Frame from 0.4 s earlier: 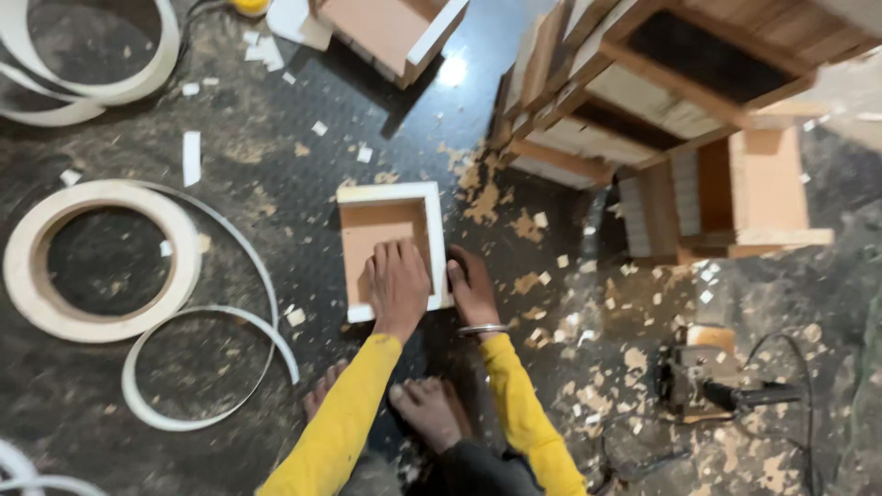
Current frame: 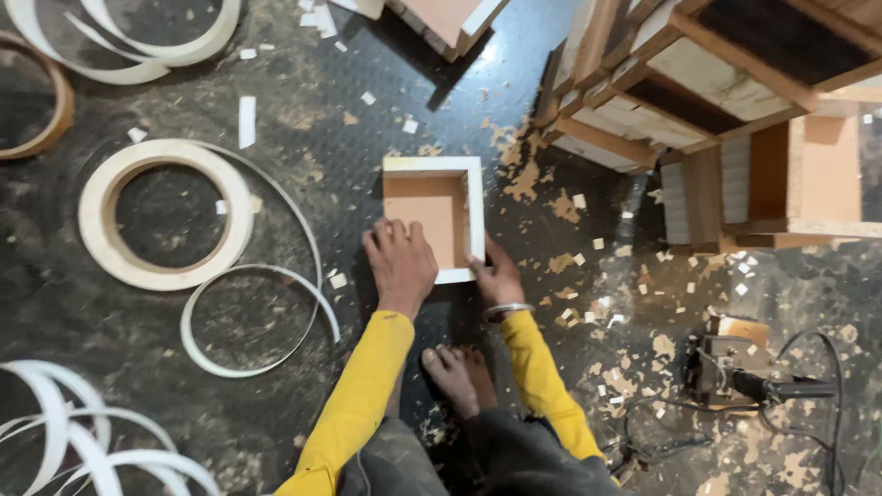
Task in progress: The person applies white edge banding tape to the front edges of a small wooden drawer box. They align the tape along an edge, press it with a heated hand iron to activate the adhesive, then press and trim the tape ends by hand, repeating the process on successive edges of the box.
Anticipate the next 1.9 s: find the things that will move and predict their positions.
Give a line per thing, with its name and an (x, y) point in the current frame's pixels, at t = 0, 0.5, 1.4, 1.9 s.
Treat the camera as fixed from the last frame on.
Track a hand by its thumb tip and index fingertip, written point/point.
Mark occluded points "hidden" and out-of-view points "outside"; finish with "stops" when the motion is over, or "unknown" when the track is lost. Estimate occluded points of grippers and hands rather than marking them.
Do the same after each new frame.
left hand: (426, 240)/(417, 231) (397, 238)/(395, 235) (392, 239)/(403, 238) (398, 244)/(406, 241)
right hand: (468, 255)/(480, 230) (406, 222)/(418, 190) (503, 259)/(493, 253) (487, 285)/(484, 276)

